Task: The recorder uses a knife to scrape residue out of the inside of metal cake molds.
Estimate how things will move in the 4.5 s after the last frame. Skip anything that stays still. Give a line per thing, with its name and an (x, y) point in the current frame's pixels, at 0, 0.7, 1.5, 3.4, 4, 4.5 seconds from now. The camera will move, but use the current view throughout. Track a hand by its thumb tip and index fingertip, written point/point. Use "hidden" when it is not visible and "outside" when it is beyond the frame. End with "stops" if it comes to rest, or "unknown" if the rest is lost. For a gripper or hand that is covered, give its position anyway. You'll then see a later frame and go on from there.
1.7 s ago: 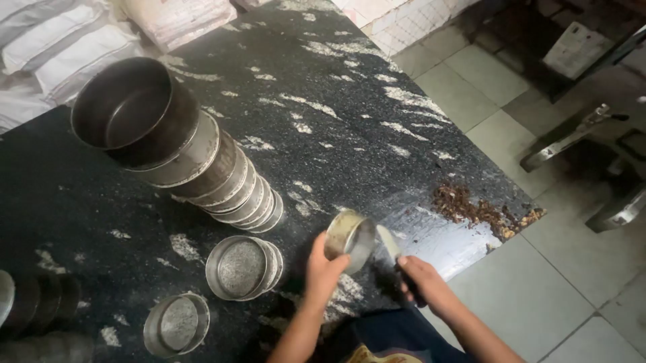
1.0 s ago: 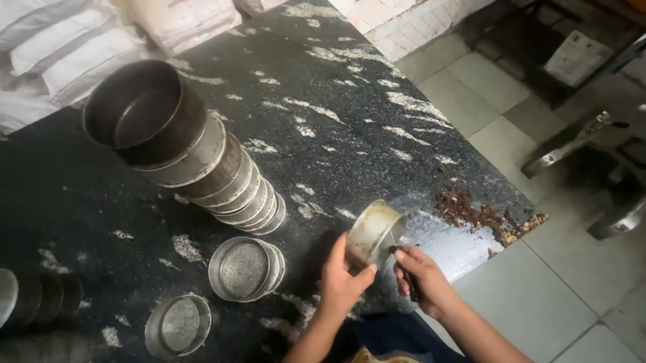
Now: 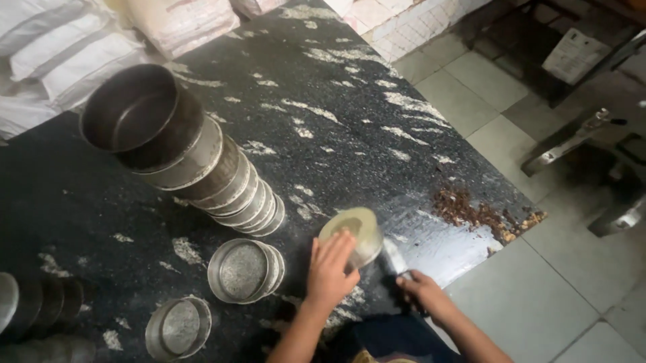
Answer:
round metal cake mold: (353, 237) (339, 243) (357, 303) (287, 303) (338, 249) (366, 246)
black-handled knife: (400, 268) (377, 268) (388, 223) (497, 256) (499, 294) (380, 265)
left hand: (352, 268)/(351, 237) (321, 247)/(336, 234) (351, 250)/(361, 249) (280, 346)/(296, 342) (321, 244)/(324, 238) (359, 262)/(338, 234)
right hand: (400, 279)/(401, 285) (387, 273)/(377, 276) (397, 242)/(401, 250) (503, 252)/(494, 271) (497, 287)/(486, 291) (381, 254)/(371, 239)

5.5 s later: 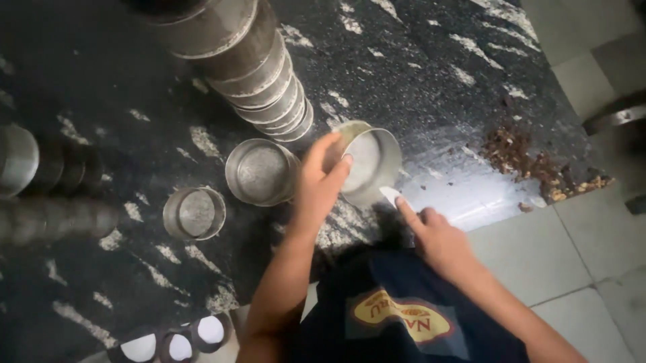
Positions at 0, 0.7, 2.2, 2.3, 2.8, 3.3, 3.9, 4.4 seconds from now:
round metal cake mold: (365, 161) (383, 148) (253, 163) stops
small round metal cake mold: (195, 213) (195, 213) (195, 212) (201, 215) (133, 219) (151, 231) (400, 159) (406, 157)
black-handled knife: (400, 205) (410, 207) (374, 232) (397, 204) (362, 214) (405, 221) (443, 202) (398, 184)
left hand: (350, 161)/(339, 136) (379, 176)/(373, 145) (202, 228)/(215, 233) (203, 234)/(216, 238) (155, 253)/(163, 237) (179, 250)/(165, 235) (407, 156)/(402, 129) (425, 151)/(423, 135)
right hand: (422, 235)/(406, 198) (421, 208)/(420, 185) (388, 239)/(376, 222) (404, 216)/(397, 200) (366, 219)/(357, 201) (419, 230)/(413, 212) (447, 203)/(453, 201) (398, 187)/(401, 199)

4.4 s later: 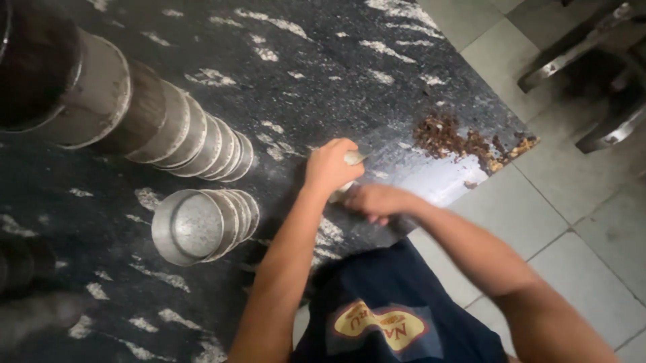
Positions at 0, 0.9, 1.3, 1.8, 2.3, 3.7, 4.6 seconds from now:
black-handled knife: (348, 197) (365, 185) (356, 204) (351, 201) (367, 177) (343, 195) (344, 209)
left hand: (359, 163)/(354, 148) (352, 168)/(348, 148) (354, 167)/(351, 145) (353, 168)/(345, 142) (347, 172)/(338, 155) (341, 173)/(333, 151) (337, 182)/(329, 160)
right hand: (349, 200)/(356, 210) (366, 188)/(372, 194) (361, 202)/(367, 212) (356, 201)/(361, 210) (364, 200)/(365, 201) (354, 201)/(348, 204) (347, 213)/(344, 217)

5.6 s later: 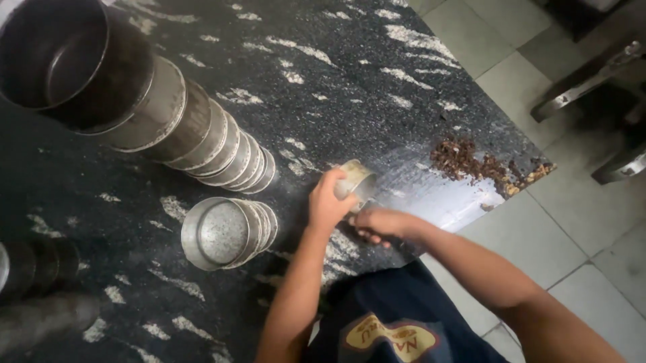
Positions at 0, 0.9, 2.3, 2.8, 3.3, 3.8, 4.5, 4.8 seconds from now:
small round metal cake mold: (354, 185) (357, 192) (362, 194) (362, 192) (362, 192) (362, 199) (363, 204) (367, 203)
black-handled knife: (356, 219) (364, 220) (372, 221) (380, 203) (366, 226) (383, 199) (384, 200) (385, 208)
left hand: (353, 194)/(341, 174) (359, 199)/(350, 177) (365, 207)/(357, 181) (370, 197)/(358, 178) (362, 205)/(355, 175) (366, 201)/(355, 180) (368, 202)/(358, 182) (373, 201)/(366, 183)
right hand: (354, 219)/(364, 229) (364, 224)/(370, 232) (369, 221)/(377, 229) (380, 221)/(381, 225) (369, 227)/(367, 232) (377, 211)/(381, 217) (384, 212)/(388, 213) (386, 217)/(391, 221)

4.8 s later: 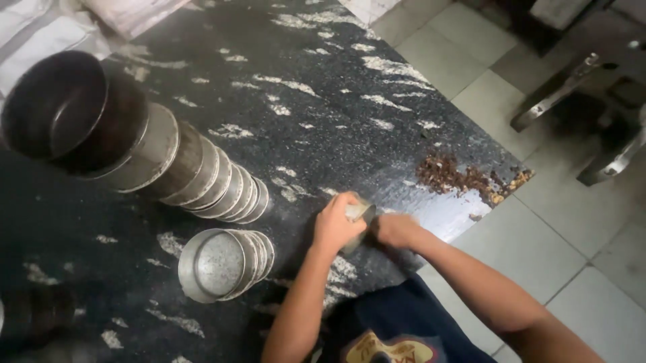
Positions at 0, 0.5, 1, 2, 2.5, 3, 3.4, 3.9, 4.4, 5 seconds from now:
black-handled knife: (374, 224) (371, 238) (355, 253) (375, 229) (370, 233) (357, 256) (359, 252) (360, 249) (375, 233) (362, 257)
right hand: (376, 232)/(381, 236) (372, 240)/(378, 243) (363, 258)/(372, 264) (367, 235)/(377, 243) (373, 244)/(378, 247) (360, 259)/(370, 270) (361, 257)/(361, 265) (363, 244)/(363, 255) (373, 239)/(373, 246) (361, 260)/(372, 270)

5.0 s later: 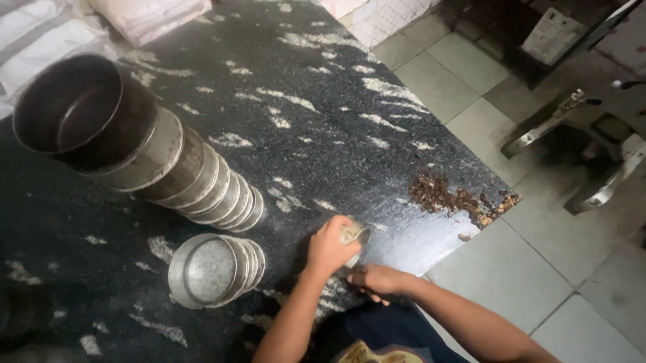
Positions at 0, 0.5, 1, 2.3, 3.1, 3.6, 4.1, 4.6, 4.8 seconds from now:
black-handled knife: (353, 273) (369, 257) (369, 251) (365, 254) (370, 239) (355, 269) (359, 260) (369, 246) (361, 267)
right hand: (352, 276)/(363, 286) (371, 261)/(377, 267) (367, 257)/(374, 264) (368, 264)/(372, 265) (364, 252)/(371, 257) (359, 275)/(356, 277) (362, 260)/(355, 262) (368, 253)/(373, 259) (361, 269)/(366, 272)

